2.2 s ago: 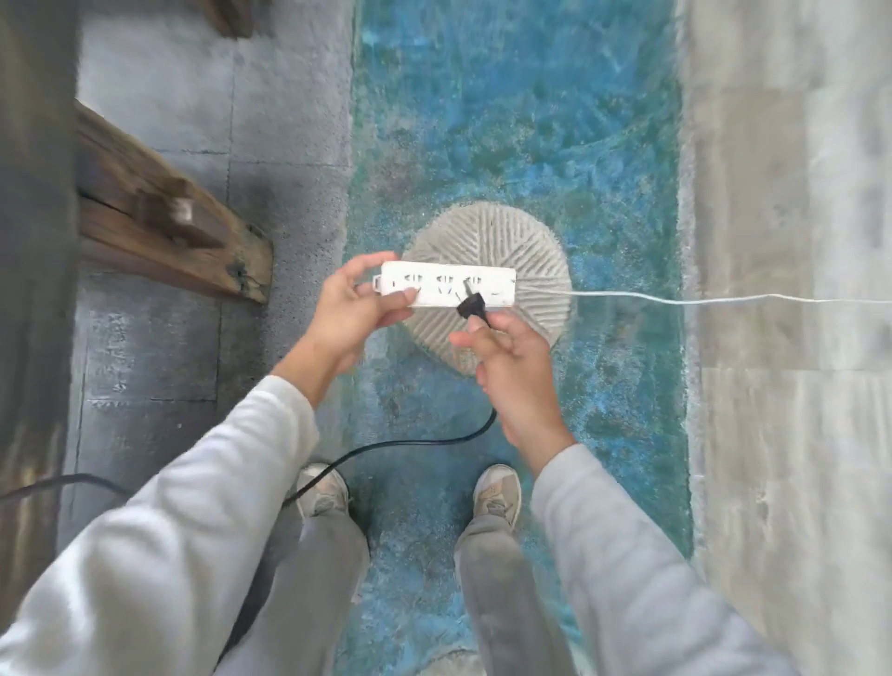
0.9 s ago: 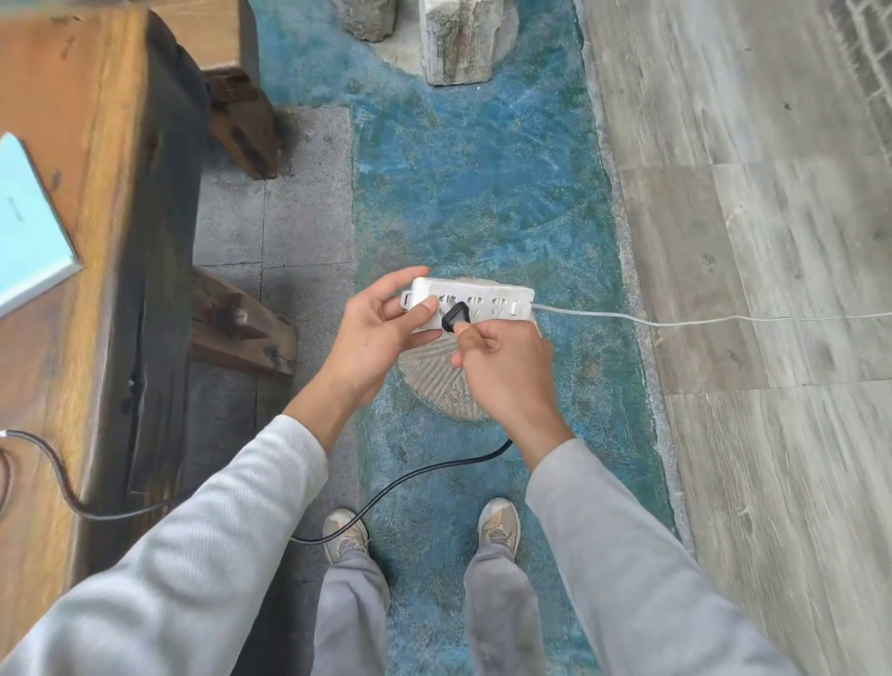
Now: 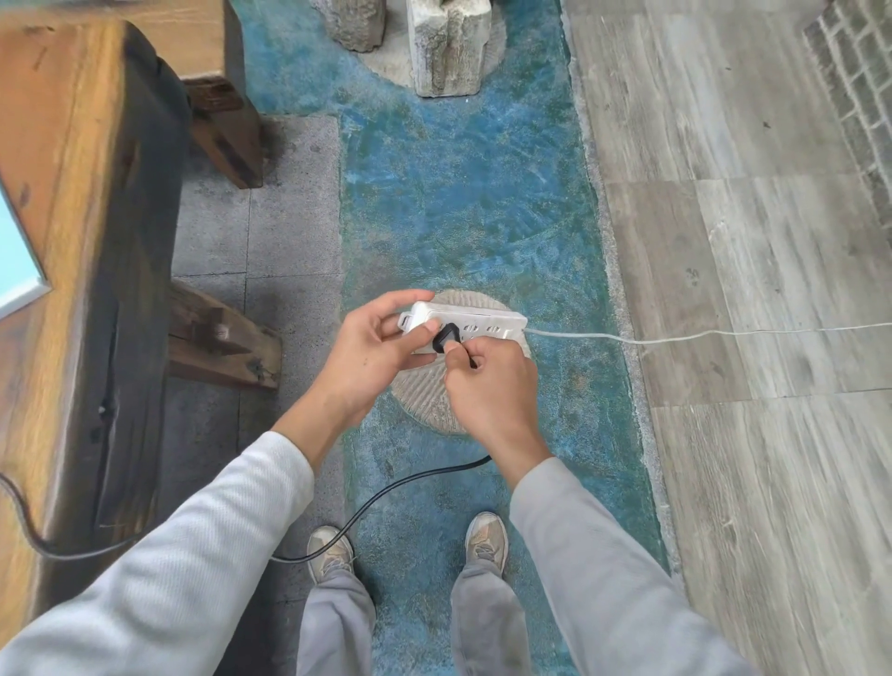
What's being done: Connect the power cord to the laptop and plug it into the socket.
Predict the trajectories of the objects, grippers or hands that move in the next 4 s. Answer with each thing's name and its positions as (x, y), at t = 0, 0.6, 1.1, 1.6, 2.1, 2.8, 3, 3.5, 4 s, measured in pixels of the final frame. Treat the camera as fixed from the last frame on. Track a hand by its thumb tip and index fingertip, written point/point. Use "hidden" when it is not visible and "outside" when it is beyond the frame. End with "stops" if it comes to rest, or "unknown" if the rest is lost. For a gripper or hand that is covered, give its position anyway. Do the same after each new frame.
white power strip: (467, 322) (467, 322) (471, 326) (529, 309) (465, 381) (447, 413) (443, 413) (439, 426) (439, 427)
black power cord with plug: (447, 337) (448, 328) (445, 319) (442, 408) (343, 383) (267, 468) (258, 469) (257, 446) (246, 452)
left hand: (435, 327)/(433, 300) (439, 324)/(437, 299) (459, 353)/(443, 335) (360, 448)/(351, 490) (342, 380)/(345, 418) (242, 486)/(232, 484) (224, 491)/(233, 484) (236, 463)/(248, 463) (234, 454)/(236, 422)
right hand: (455, 341)/(455, 372) (455, 330)/(460, 362) (446, 345)/(440, 345) (519, 332)/(511, 326) (364, 384)/(348, 378) (314, 444)/(307, 438) (299, 454)/(284, 452) (258, 478)/(238, 473) (263, 427)/(282, 421)

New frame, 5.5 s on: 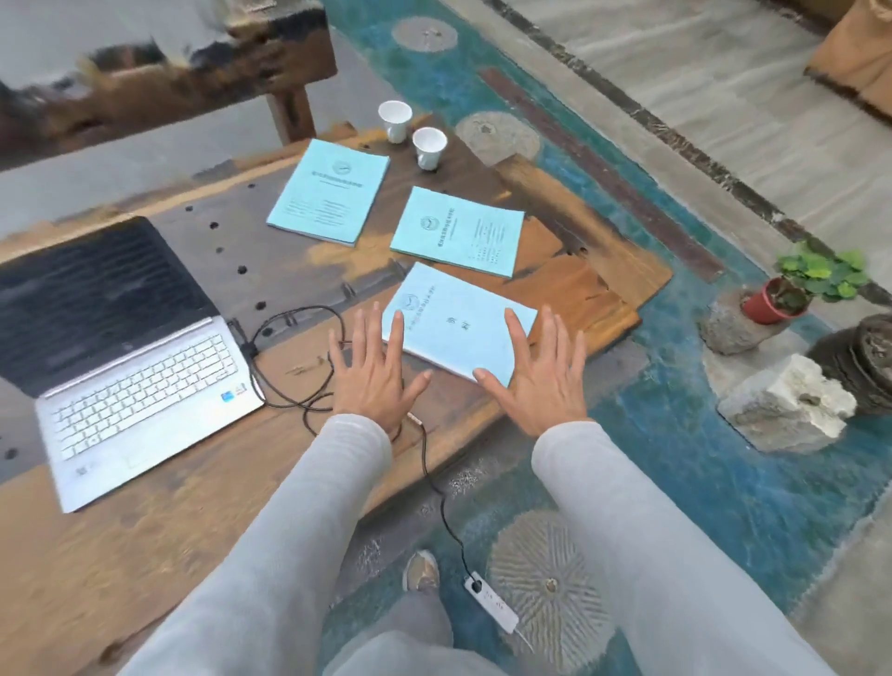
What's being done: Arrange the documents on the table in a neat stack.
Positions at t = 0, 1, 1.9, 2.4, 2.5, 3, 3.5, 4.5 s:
light blue booklet with white spine: (457, 323) (455, 324) (390, 316) (358, 301) (353, 296) (342, 296) (342, 290) (380, 276)
left hand: (429, 367)/(392, 313) (382, 343)/(355, 334) (336, 421)/(313, 408) (341, 335)/(310, 319) (348, 324)/(313, 304) (333, 331)/(306, 318) (342, 351)/(312, 335) (418, 296)/(391, 278)
right hand: (483, 368)/(515, 315) (462, 349)/(436, 299) (384, 349)/(370, 307) (348, 335)/(342, 291) (342, 333)/(338, 291) (333, 334)/(333, 293) (334, 334)/(332, 292) (458, 229)/(463, 200)

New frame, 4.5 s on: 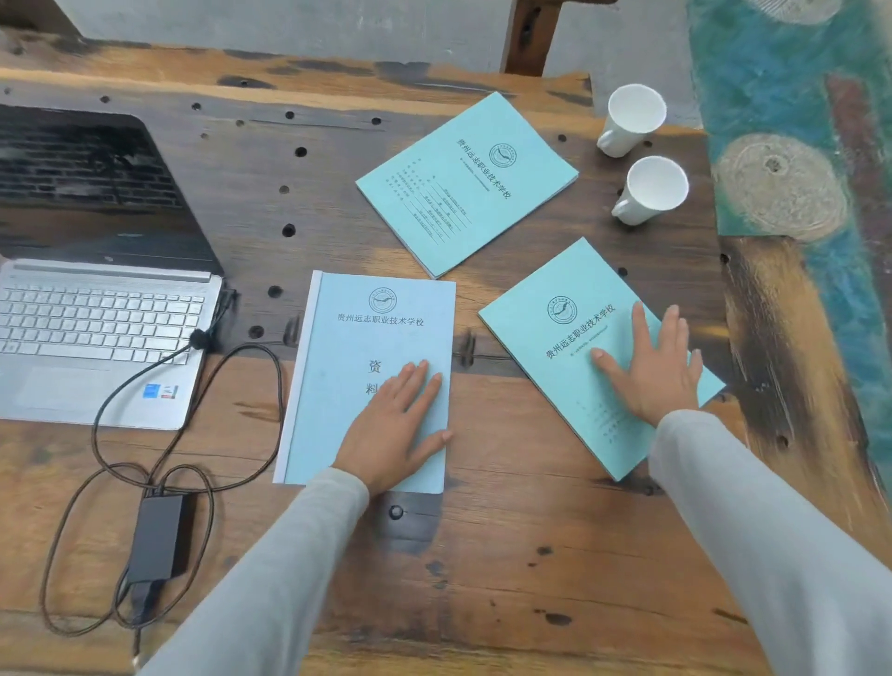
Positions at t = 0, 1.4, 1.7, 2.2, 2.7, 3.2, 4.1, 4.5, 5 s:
teal booklet: (599, 354) (597, 300) (512, 282) (384, 367) (393, 376) (391, 377) (379, 384) (374, 422) (374, 422)
left hand: (450, 430)/(438, 370) (614, 317)/(623, 256) (477, 297)/(493, 247) (306, 366)/(309, 344) (298, 383)/(306, 375) (299, 386)/(312, 366) (298, 388)/(314, 373) (363, 250)/(346, 220) (434, 169)/(421, 126)
right hand: (597, 349)/(642, 307) (644, 297)/(622, 306) (569, 294)/(555, 299) (427, 349)/(430, 347) (422, 373)/(441, 361) (419, 382)/(444, 365) (417, 386)/(448, 361) (462, 282)/(508, 264) (478, 202)/(507, 191)

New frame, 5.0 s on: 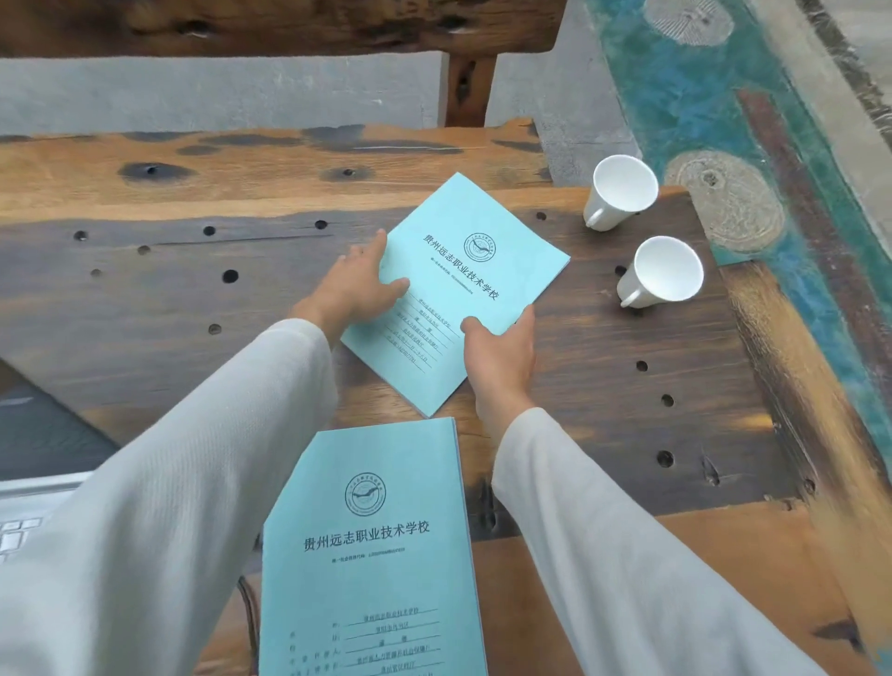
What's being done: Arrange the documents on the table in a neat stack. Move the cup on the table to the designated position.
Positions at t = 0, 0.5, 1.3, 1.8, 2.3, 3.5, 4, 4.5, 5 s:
teal booklet: (449, 290) (457, 271) (387, 503) (354, 611) (360, 598) (369, 588) stops
left hand: (405, 281)/(379, 229) (426, 219)/(432, 224) (302, 520)/(305, 489) (261, 627)/(266, 597) (264, 623)/(275, 611) (278, 621)/(283, 586) (272, 630)/(277, 601) (465, 533)/(413, 462) (672, 336)/(597, 286)
right hand: (469, 324)/(499, 300) (472, 326)/(485, 304) (474, 490)/(469, 477) (441, 583)/(441, 563) (449, 594)/(448, 578) (447, 598)/(450, 574) (450, 599)/(452, 582) (591, 537)/(645, 459) (687, 350)/(754, 271)

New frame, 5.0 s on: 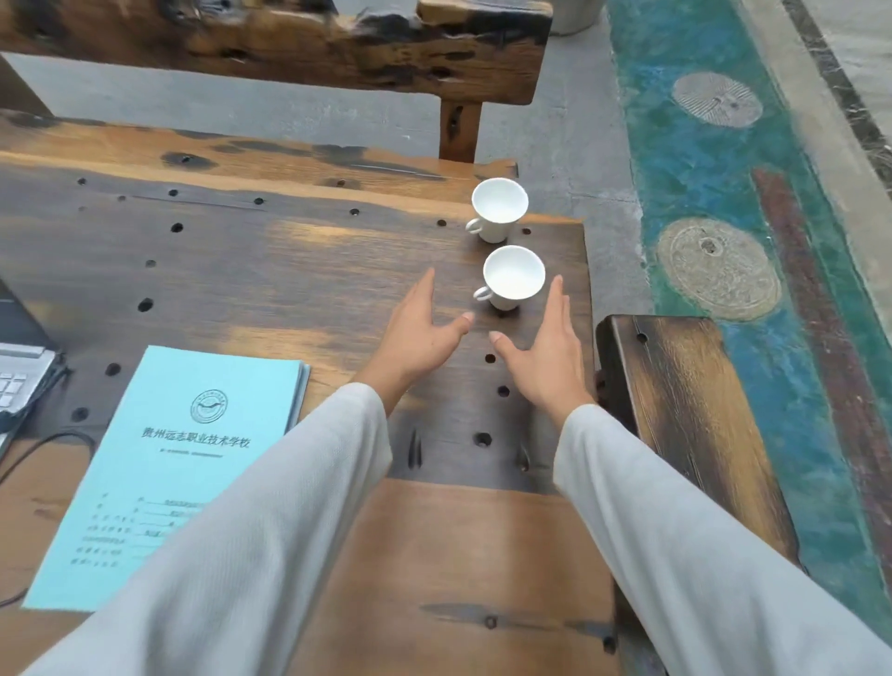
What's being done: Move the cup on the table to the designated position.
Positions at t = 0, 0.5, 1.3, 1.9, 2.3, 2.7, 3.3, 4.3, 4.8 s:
white cup: (511, 277) (509, 274) (424, 445) outside outside outside outside stops
left hand: (471, 314)/(428, 268) (504, 271)/(503, 263) (374, 449)/(405, 434) outside outside outside (465, 643)/(393, 529) (480, 182)/(449, 205) (479, 176)/(490, 196)
right hand: (494, 334)/(563, 276) (490, 295)/(547, 257) (410, 486)/(441, 412) outside outside outside (552, 636)/(609, 487) (490, 235)/(529, 182) (486, 231)/(514, 191)

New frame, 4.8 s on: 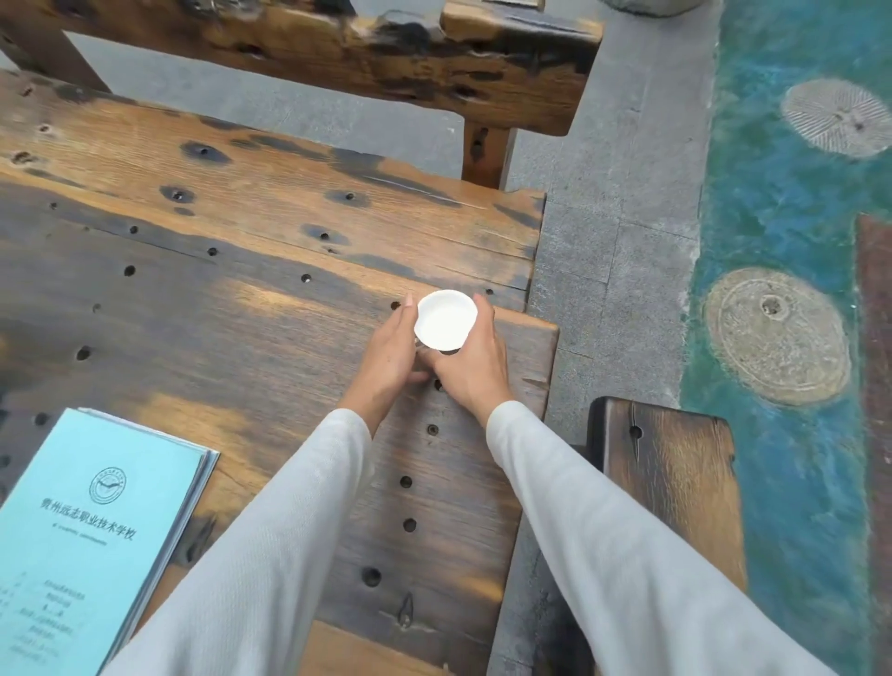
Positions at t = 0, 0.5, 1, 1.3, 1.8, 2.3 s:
white cup: (446, 322) (387, 448) outside outside outside outside
left hand: (411, 293)/(433, 304) (330, 438)/(371, 427) outside outside outside outside
right hand: (417, 349)/(468, 298) (376, 486)/(417, 397) outside outside outside outside

